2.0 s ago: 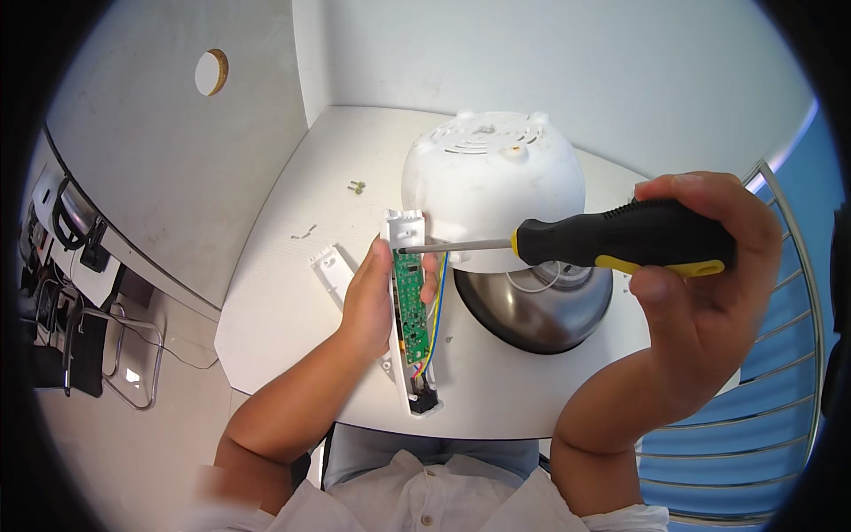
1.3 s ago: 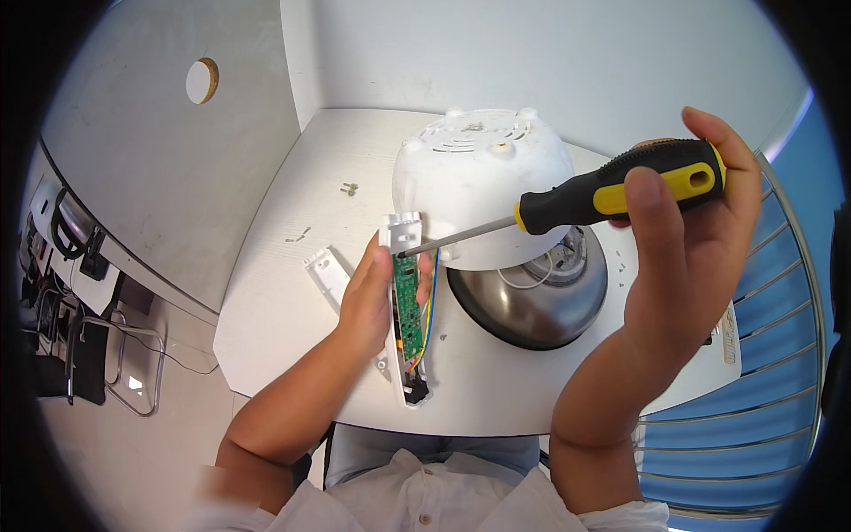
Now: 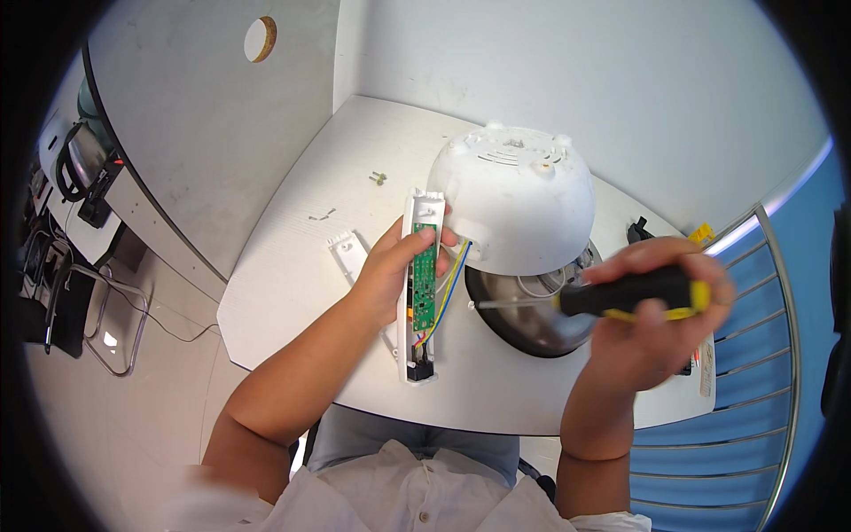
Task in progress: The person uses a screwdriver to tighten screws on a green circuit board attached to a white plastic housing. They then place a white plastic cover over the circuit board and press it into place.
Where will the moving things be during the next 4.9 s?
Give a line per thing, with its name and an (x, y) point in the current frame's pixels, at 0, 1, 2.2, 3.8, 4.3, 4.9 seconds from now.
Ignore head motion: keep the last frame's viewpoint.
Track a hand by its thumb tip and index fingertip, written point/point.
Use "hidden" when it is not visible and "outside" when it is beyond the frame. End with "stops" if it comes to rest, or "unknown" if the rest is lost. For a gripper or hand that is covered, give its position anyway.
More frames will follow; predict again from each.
black and yellow screwdriver: (592, 298) (606, 237) (607, 251) (572, 324) (563, 324) (553, 309)
left hand: (430, 230)/(448, 213) (430, 249)/(454, 207) (437, 254)/(456, 213) unknown
right hand: (652, 305)/(695, 255) (707, 240)/(727, 198) (716, 260)/(739, 216) (698, 380)/(730, 288) (682, 381)/(725, 289) (674, 373)/(710, 248)

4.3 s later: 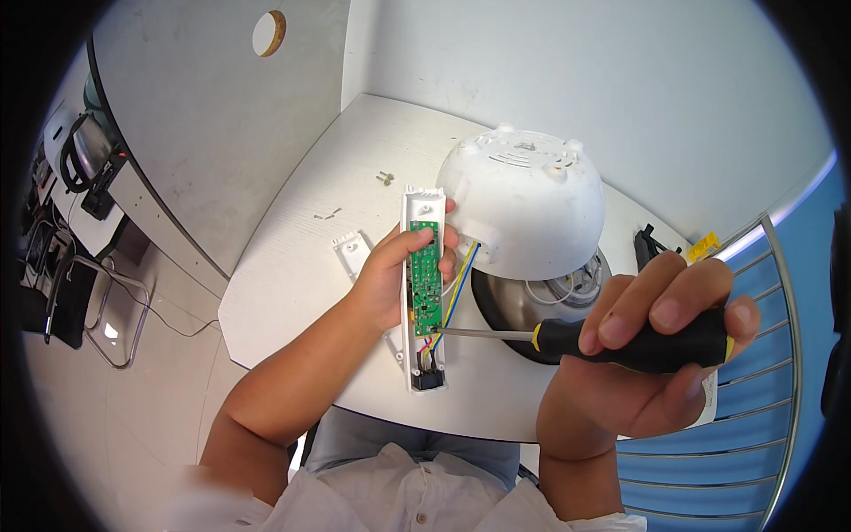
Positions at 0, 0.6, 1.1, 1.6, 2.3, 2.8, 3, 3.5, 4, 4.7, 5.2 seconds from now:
black and yellow screwdriver: (578, 339) (570, 324) (576, 341) (579, 322) (577, 310) (579, 313) (578, 315) (580, 304) (580, 303) (574, 291) (576, 291)
white handle housing with green circuit board: (425, 290) (422, 284) (417, 278) (413, 276) (411, 273) (410, 270) (407, 271) (408, 270) (407, 269) stops
left hand: (424, 231)/(451, 205) (414, 221)/(441, 200) (406, 218)/(428, 193) (405, 217)/(422, 191) (402, 216)/(418, 188) (401, 213)/(415, 187) (396, 213)/(408, 187) stops
right hand: (696, 400)/(744, 308) (690, 393)/(732, 266) (675, 408)/(673, 285) (652, 353)/(687, 253) (644, 351)/(700, 229) (639, 353)/(698, 241) (646, 349)/(702, 251) (623, 322)/(679, 241) (613, 336)/(682, 236) (613, 311)/(662, 223) (608, 308)/(670, 230)

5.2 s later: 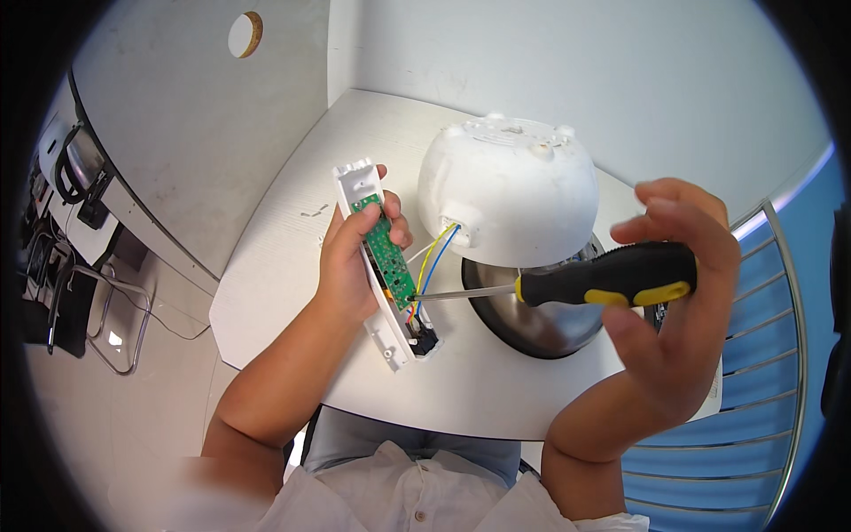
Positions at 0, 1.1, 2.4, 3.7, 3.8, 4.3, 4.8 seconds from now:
black and yellow screwdriver: (558, 285) (557, 296) (557, 294) (557, 284) (557, 284) (554, 301) (552, 269)
white handle housing with green circuit board: (384, 261) (382, 260) hidden (373, 253) stops
right hand: (595, 303)/(664, 213) (600, 327)/(687, 230) (598, 322)/(648, 257) (597, 316)/(668, 223) (596, 320)/(669, 226) (594, 339)/(666, 244) (581, 310)/(650, 211)

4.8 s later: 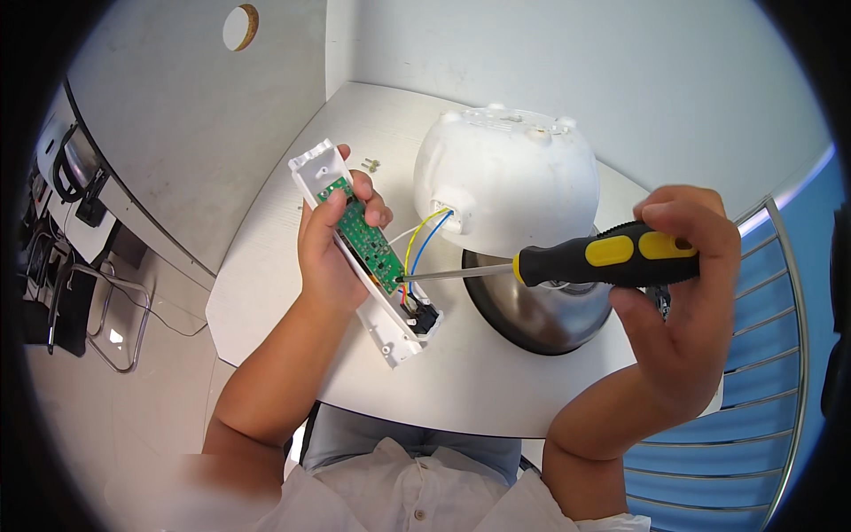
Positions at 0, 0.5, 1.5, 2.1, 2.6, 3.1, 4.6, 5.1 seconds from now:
black and yellow screwdriver: (553, 263) (551, 271) (562, 249) (534, 261) (535, 256) (541, 250) (544, 264) (547, 256)
left hand: (334, 192)/(346, 149) (330, 189)/(344, 150) (318, 186)/(329, 147) (317, 178)/(341, 150) (316, 179)/(335, 147) (298, 185)/(335, 145) (275, 185)/(336, 150) (277, 185)/(336, 150)
right hand: (584, 306)/(656, 203) (603, 315)/(672, 186) (621, 218)/(638, 206) (582, 317)/(649, 212) (581, 283)/(642, 205) (602, 253)/(644, 199) (588, 291)/(654, 207) (605, 260)/(657, 186)

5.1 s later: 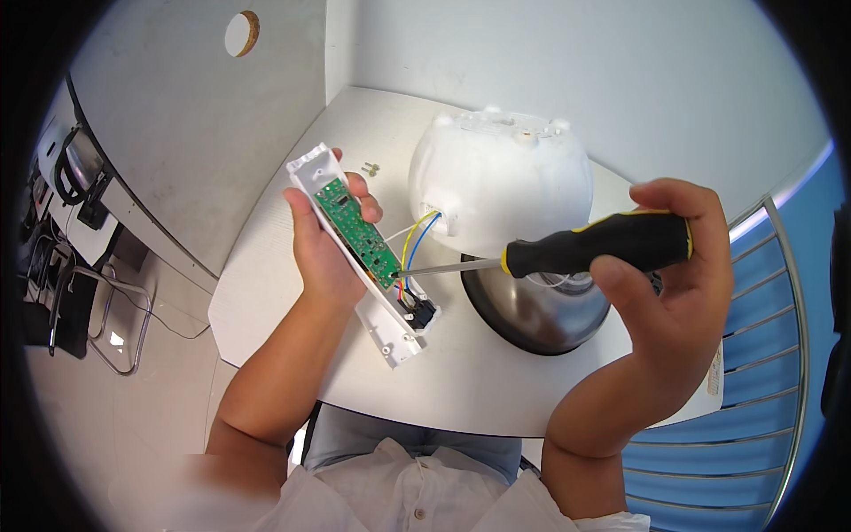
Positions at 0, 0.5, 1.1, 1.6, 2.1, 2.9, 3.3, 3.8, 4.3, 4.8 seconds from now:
black and yellow screwdriver: (543, 255) (680, 280) (674, 301) (761, 236) (645, 371) (633, 355) stops
white handle housing with green circuit board: (360, 241) (375, 257) (381, 260) (379, 257) (366, 263) (389, 265) (384, 260) (394, 251) (433, 233) (414, 239)
white plastic handle cover: (378, 323) (378, 323) (378, 323) (378, 323) (378, 323) (378, 323) (378, 323) (378, 323) (364, 301) (378, 307)
left hand: (281, 187)/(338, 153) (326, 173)/(388, 160) (328, 174)/(395, 163) (332, 177)/(387, 169) (334, 180)/(380, 179) (347, 189)/(386, 190) (339, 184)/(385, 191) (350, 182)/(391, 183) (346, 277)/(309, 255) (356, 275)/(343, 247)
right hand: (601, 260)/(653, 187) (755, 281)/(790, 207) (750, 264)/(773, 176) (789, 311)/(813, 304) (634, 395)/(658, 398) (622, 382)/(651, 360) (441, 337)/(455, 285) (408, 337)/(426, 270) (456, 305)/(456, 248) (415, 324)/(444, 252)

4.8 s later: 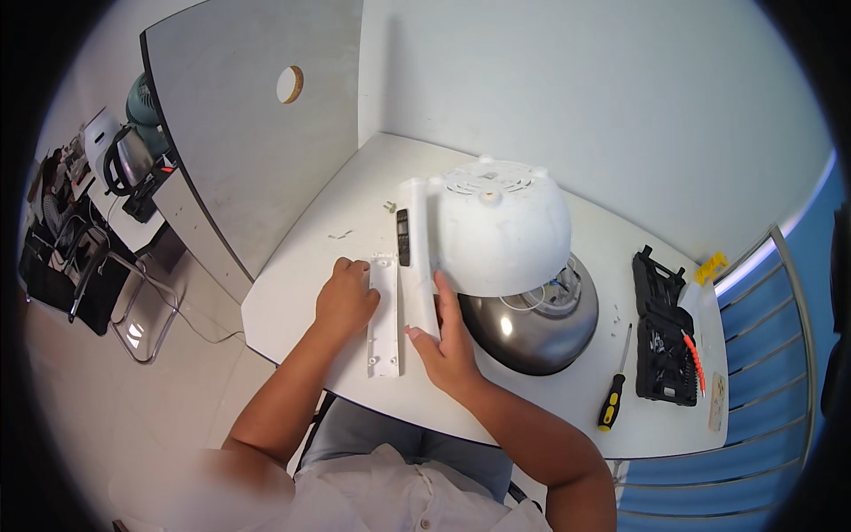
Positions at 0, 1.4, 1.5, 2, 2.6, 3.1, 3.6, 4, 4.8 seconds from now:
white handle housing with green circuit board: (418, 263) (592, 160) (602, 170) (528, 296) (458, 353) (447, 367) (453, 365) (469, 369) (477, 374)
white plastic handle cover: (384, 315) (433, 335) (427, 337) (426, 335) (423, 352) (413, 382) (428, 362) (435, 362) (413, 365)
white plastic cooker shell: (495, 227) (524, 203) (525, 205) (509, 224) (509, 236) stops
left hand: (372, 293)/(364, 269) (439, 285)/(478, 282) (429, 285)/(474, 279) (424, 285)/(460, 273) (433, 315)/(449, 294) (420, 302)/(453, 293) (466, 345)/(445, 292) (445, 338)/(443, 299) (427, 342)/(421, 291)
right hand: (413, 331)/(441, 275) (622, 210)/(586, 178) (629, 222)/(595, 190) (534, 359)/(543, 303) (449, 414)/(471, 367) (445, 426)/(462, 375) (436, 433)/(478, 377) (451, 425)/(493, 371) (459, 437)/(493, 376)

